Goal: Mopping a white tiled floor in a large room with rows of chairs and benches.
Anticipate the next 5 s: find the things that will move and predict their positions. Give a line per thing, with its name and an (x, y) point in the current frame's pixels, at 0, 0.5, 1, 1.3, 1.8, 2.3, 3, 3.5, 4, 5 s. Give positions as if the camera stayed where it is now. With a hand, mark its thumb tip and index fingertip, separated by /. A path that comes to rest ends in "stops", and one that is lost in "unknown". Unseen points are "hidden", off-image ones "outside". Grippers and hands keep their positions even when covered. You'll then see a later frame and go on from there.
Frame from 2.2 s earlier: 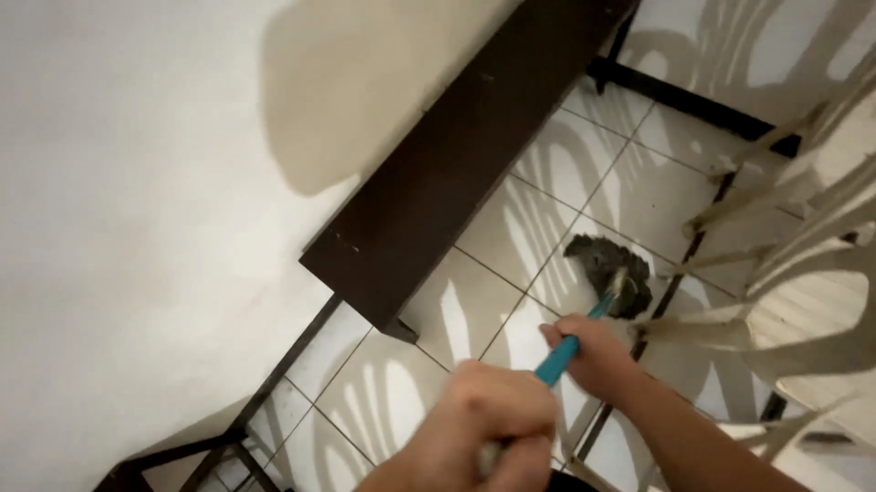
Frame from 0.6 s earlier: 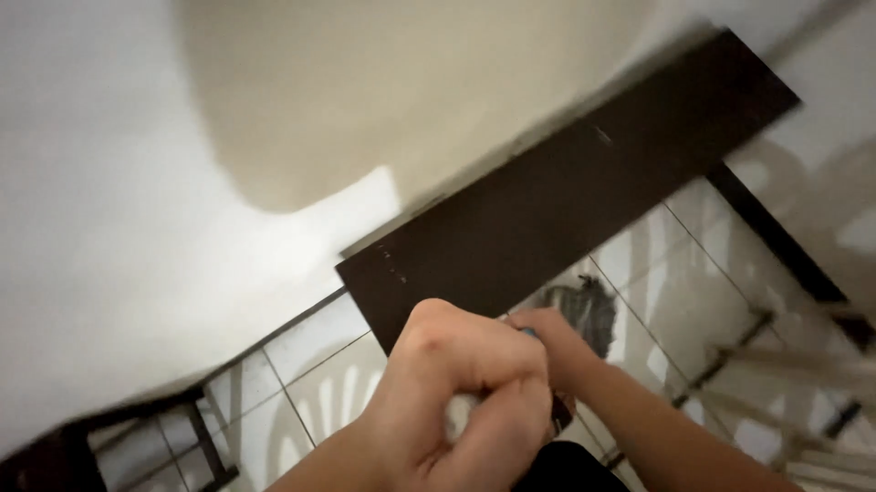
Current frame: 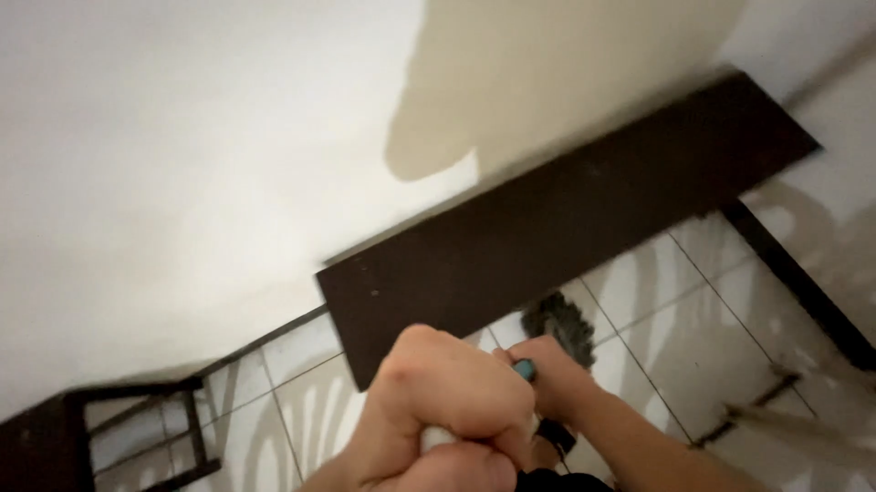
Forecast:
mop with teal handle and grey head: (523, 369) outside outside outside outside (802, 349) (783, 358) outside (761, 308) (399, 429)
left hand: (501, 460)/(480, 465) outside outside outside outside outside outside outside outside outside
right hand: (497, 396)/(497, 381) (797, 376)/(801, 364) (597, 463)/(600, 462) outside outside (721, 355)/(726, 353) (709, 360)/(711, 351) outside (688, 321)/(684, 317) (413, 418)/(404, 409)

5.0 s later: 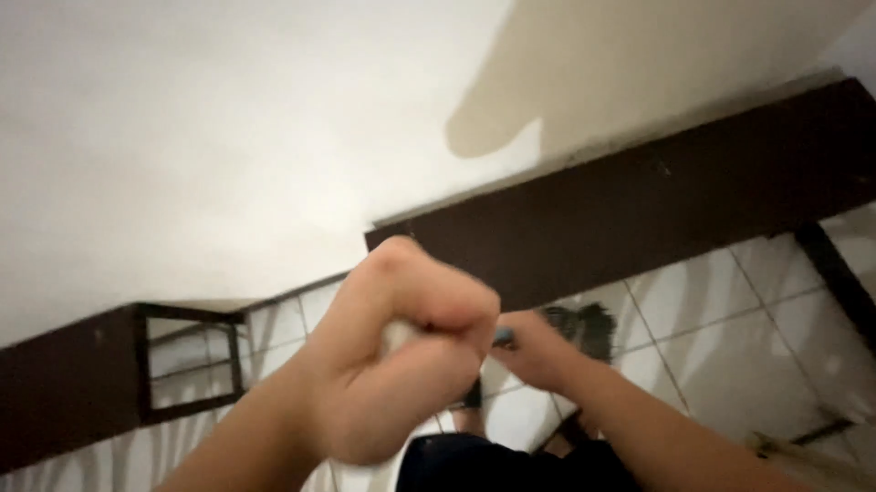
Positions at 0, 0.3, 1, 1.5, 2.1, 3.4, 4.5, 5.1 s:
mop with teal handle and grey head: (502, 336) (528, 336) outside (616, 488) (61, 414) outside outside outside
left hand: (458, 346)/(436, 371) (510, 343)/(491, 368) outside outside outside outside unknown
right hand: (485, 353)/(475, 345) (471, 350)/(462, 344) (851, 465)/(869, 485) (587, 434)/(608, 458) (219, 398)/(227, 413) outside outside outside

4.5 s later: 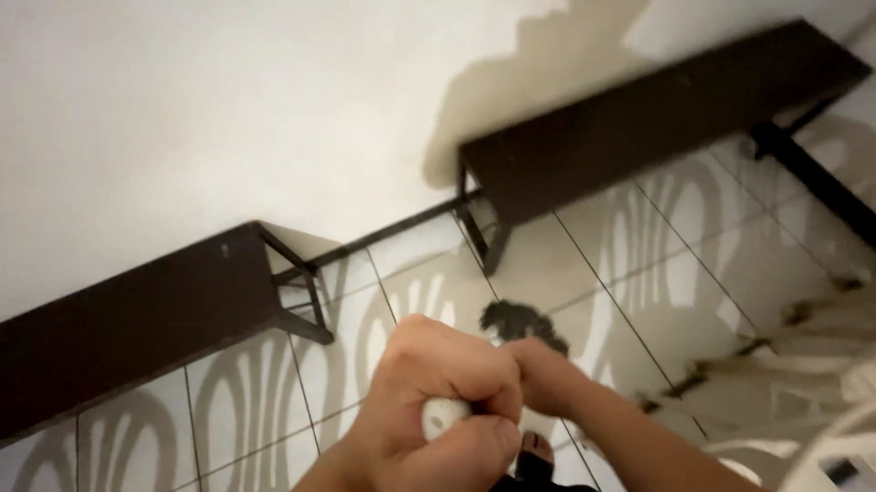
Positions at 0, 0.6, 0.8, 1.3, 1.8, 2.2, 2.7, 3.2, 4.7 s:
mop with teal handle and grey head: (517, 336) (737, 452) outside outside outside outside outside outside outside
left hand: (494, 427)/(469, 440) outside outside unknown
right hand: (496, 384)/(489, 373) (678, 423)/(696, 427) (646, 468)/(647, 466) outside outside outside outside outside outside

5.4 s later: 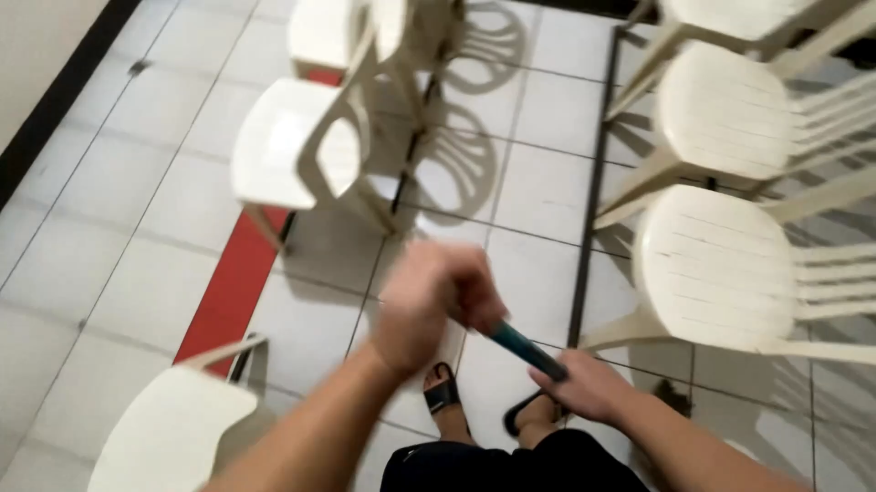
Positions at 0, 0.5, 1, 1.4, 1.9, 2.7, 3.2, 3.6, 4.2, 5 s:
mop with teal handle and grey head: (537, 357) (31, 374) (225, 389) (271, 410) (518, 198) (479, 92) (251, 274) (326, 123) outside (468, 3)
right hand: (530, 375)/(560, 394) (195, 370)/(255, 369) (319, 343)/(334, 343) (301, 408)/(326, 398) (514, 221)/(514, 216) (493, 143)/(467, 107) (318, 294)/(314, 290) (368, 177)/(362, 180) outside (472, 47)/(463, 42)

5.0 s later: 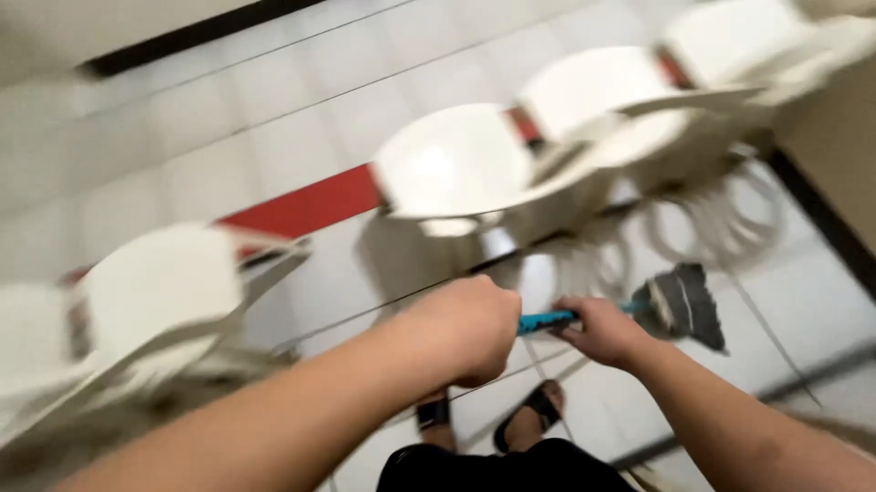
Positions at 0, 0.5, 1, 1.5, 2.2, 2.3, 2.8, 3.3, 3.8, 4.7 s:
mop with teal handle and grey head: (554, 320) (236, 445) (634, 302) outside (682, 336) (587, 371) outside outside outside outside
left hand: (472, 360)/(485, 345) outside (617, 329)/(611, 321) outside (636, 372)/(648, 363) (515, 444)/(527, 433) outside outside outside outside
right hand: (552, 328)/(555, 309) (289, 440)/(308, 430) (600, 320)/(607, 316) outside (660, 348)/(655, 319) (575, 371)/(569, 355) (394, 466)/(406, 455) (781, 418)/(777, 405) (855, 453)/(855, 422) outside

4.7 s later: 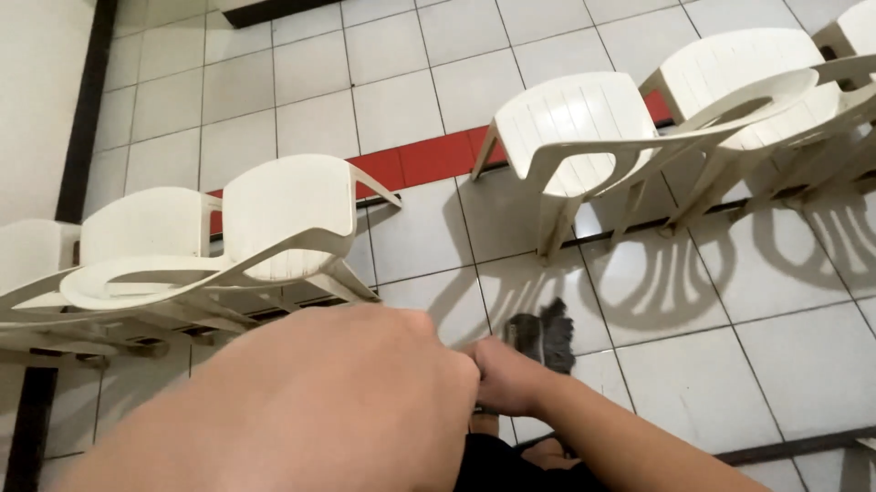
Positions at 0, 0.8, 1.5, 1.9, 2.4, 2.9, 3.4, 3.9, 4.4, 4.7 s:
mop with teal handle and grey head: (509, 336) outside (509, 96) (595, 111) (703, 433) (714, 240) outside (687, 215) outside outside
left hand: (422, 409)/(415, 409) outside outside (527, 39)/(505, 44) (691, 433)/(672, 417) (782, 56)/(741, 98) outside outside/(801, 28) outside outside
right hand: (456, 390)/(453, 381) (828, 418)/(838, 404) (507, 171)/(509, 172) (510, 170)/(508, 164) (635, 399)/(627, 417) (618, 264)/(624, 256) (561, 114)/(561, 127) (618, 247)/(605, 256) (592, 487)/(590, 486) (735, 389)/(724, 389)

